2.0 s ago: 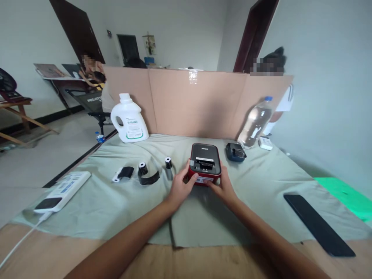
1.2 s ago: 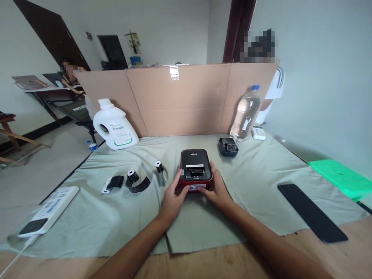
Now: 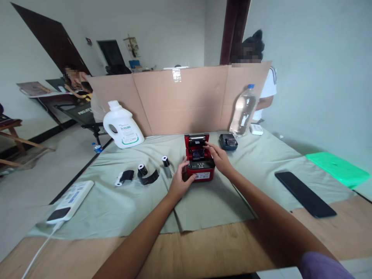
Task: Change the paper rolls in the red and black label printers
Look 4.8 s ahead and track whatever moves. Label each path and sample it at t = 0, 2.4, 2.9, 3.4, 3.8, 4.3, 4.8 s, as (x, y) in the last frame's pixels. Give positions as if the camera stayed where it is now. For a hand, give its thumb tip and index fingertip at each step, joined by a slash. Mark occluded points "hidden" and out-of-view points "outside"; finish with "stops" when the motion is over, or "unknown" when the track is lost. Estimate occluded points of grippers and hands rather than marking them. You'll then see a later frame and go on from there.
black paper roll with long tail: (143, 172) (146, 176) (148, 180) (197, 151) (197, 155) (201, 166) (202, 163)
left hand: (194, 174)/(189, 163) (193, 174)/(190, 162) (193, 174)/(190, 162) (194, 175)/(189, 162) (196, 179)/(199, 171) stops
right hand: (210, 147)/(204, 143) (143, 171)/(142, 168) (151, 177)/(149, 174) (200, 152)/(196, 154) (199, 156)/(196, 155) (199, 148)/(200, 152) (210, 138)/(208, 141)

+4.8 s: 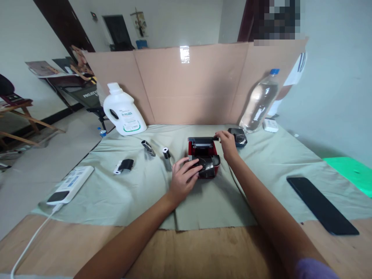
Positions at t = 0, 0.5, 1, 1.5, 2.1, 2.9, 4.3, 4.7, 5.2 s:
red label printer: (203, 157) (203, 156) (203, 155) (202, 157) (203, 157) (203, 157) (203, 156) (192, 134) (139, 135)
loosely wound black paper roll: (148, 148) (148, 148) (148, 148) (148, 148) (148, 147) (148, 154) (150, 155) stops
left hand: (196, 172)/(201, 167) (194, 174)/(201, 167) (190, 168)/(193, 156) (190, 167)/(192, 159) (144, 151)/(143, 139) (144, 154)/(135, 145) (181, 148)/(183, 145) (173, 131)/(178, 123) (124, 133)/(124, 125)
right hand: (217, 133)/(213, 136) (213, 150)/(209, 139) (214, 153)/(210, 139) (214, 153)/(210, 140) (215, 151)/(211, 142) (215, 151)/(211, 142) (211, 175)/(213, 147) (189, 155)/(198, 125) (132, 143)/(137, 123)

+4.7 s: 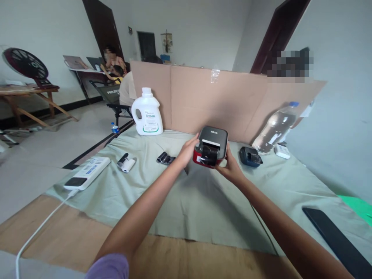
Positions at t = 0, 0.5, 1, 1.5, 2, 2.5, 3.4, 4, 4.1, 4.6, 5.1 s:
red label printer: (211, 146) (156, 138) stops
small black label printer: (251, 157) (251, 157) (251, 157) (250, 157) (235, 163) (219, 174) (221, 176) stops
left hand: (199, 141)/(202, 134) (146, 134)/(147, 127) (156, 127)/(152, 117) (243, 227)/(244, 206) (250, 238)/(247, 212) (246, 239)/(247, 217) (214, 170)/(213, 165) (214, 170)/(212, 165) (214, 170)/(213, 165) (214, 167)/(220, 163) (214, 167)/(216, 163)
right hand: (211, 166)/(222, 139) (153, 145)/(159, 128) (179, 147)/(182, 137) (249, 158)/(262, 153) (231, 166)/(247, 154) (215, 176)/(232, 160) (233, 168)/(229, 162) stops

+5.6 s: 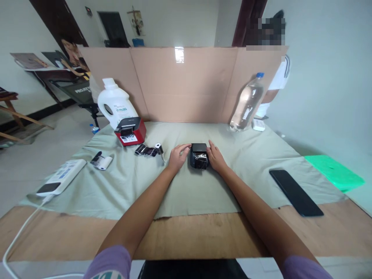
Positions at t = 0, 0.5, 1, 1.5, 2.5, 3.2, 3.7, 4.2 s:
black paper roll with white core: hidden hidden (199, 151) (199, 151) (200, 148) (201, 140) (160, 148) (121, 155)
left hand: (188, 147)/(192, 145) (188, 148)/(192, 144) (191, 145)/(193, 137) (194, 142)/(195, 136) (196, 150)/(198, 146) (198, 145)/(200, 135) unknown

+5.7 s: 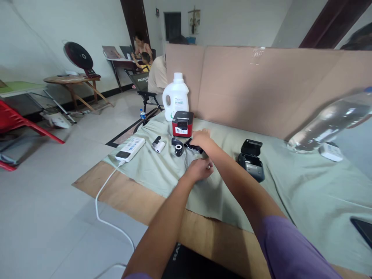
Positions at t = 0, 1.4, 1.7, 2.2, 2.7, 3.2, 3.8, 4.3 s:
small black paper roll: (202, 152) (250, 150) (249, 151) (244, 155) (246, 157) (245, 159) hidden hidden
left hand: (210, 169)/(211, 168) (255, 147)/(246, 148) (255, 155)/(245, 146) (257, 163)/(249, 150) (246, 162)/(250, 161) (249, 165)/(252, 164) (249, 165)/(253, 165) (241, 161)/(249, 158)
right hand: (192, 144)/(193, 139) (259, 147)/(261, 153) (258, 155)/(258, 156) (253, 158)/(250, 157) (255, 160)/(246, 157) (254, 159)/(251, 154) (259, 160)/(253, 159) (257, 164)/(252, 155)

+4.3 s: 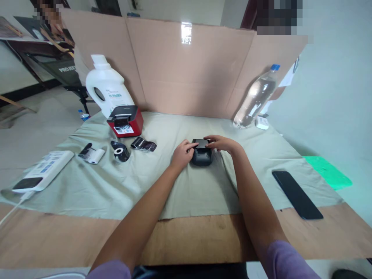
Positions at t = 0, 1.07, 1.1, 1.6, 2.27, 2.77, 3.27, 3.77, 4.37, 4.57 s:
red label printer: (126, 122) (126, 122) (126, 122) (126, 122) (125, 119) (173, 117) (192, 147) stops
small black label printer: (202, 152) (218, 139) (223, 136) (240, 133) stops
left hand: (191, 148)/(198, 143) (191, 150)/(199, 143) (192, 151)/(199, 143) (189, 145)/(196, 140) (113, 118)/(116, 118) (160, 115)/(165, 115) (178, 149)/(178, 140) (179, 149)/(179, 141) (179, 148)/(179, 149) (179, 148)/(178, 148)
right hand: (205, 147)/(202, 139) (213, 147)/(223, 137) (217, 144)/(228, 135) (234, 138)/(254, 132) (129, 132)/(134, 117) (170, 130)/(188, 107) (190, 162)/(206, 138) stops

